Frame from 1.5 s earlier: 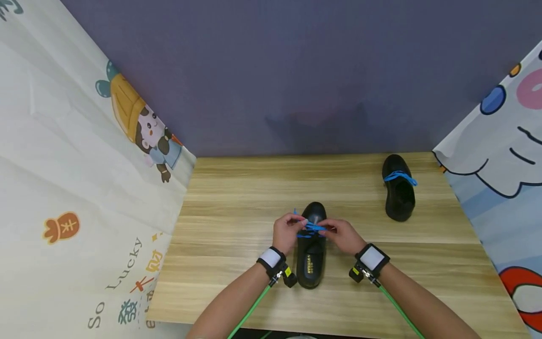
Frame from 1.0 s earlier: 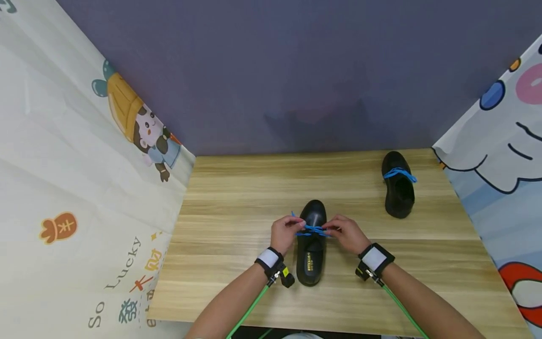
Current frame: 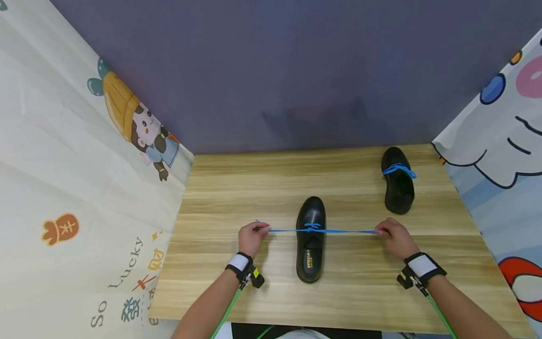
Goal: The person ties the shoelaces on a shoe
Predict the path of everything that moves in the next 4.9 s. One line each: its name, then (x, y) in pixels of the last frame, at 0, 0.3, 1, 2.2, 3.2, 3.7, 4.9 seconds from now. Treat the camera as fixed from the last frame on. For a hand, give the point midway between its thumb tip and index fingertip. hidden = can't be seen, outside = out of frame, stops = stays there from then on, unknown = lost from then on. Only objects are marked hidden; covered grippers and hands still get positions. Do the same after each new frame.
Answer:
left hand: (272, 229) (270, 230) (307, 233) (292, 236) (285, 222) (294, 218) (306, 218)
right hand: (381, 233) (385, 237) (322, 236) (328, 234) (334, 230) (322, 218) (311, 215)

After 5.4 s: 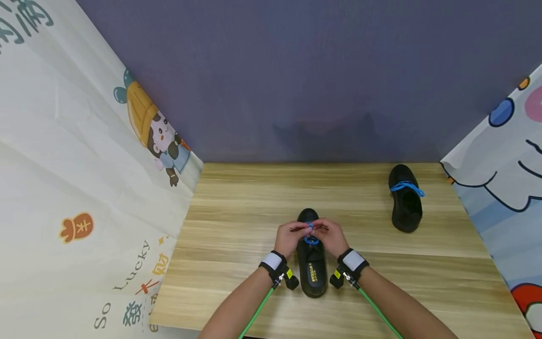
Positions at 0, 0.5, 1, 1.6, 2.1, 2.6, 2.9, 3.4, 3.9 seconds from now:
right hand: (315, 230) (313, 229) (315, 232) (312, 233) (314, 235) (313, 240) (314, 240) (315, 242) (314, 238)

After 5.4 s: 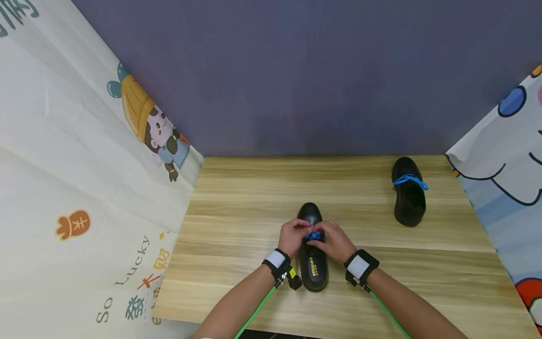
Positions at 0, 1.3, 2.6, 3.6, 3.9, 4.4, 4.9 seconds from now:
right hand: (314, 238) (323, 234) (319, 236) (318, 234) (320, 235) (320, 236) (331, 223)

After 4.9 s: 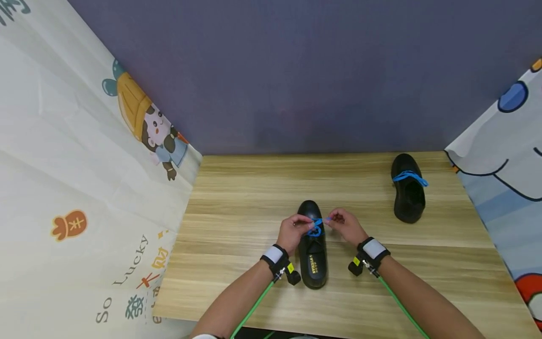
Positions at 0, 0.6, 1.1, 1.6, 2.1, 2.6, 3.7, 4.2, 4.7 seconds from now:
left hand: (316, 225) (315, 225) (317, 223) (301, 221) (296, 233) (308, 210) (323, 212) (321, 212) (318, 213)
right hand: (330, 221) (320, 225) (330, 221) (343, 220) (342, 227) (339, 207) (328, 212) (322, 212) (321, 215)

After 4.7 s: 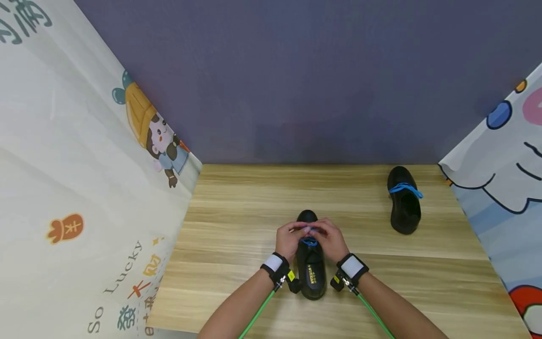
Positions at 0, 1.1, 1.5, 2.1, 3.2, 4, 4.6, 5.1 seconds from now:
right hand: (313, 230) (314, 236) (316, 237) stops

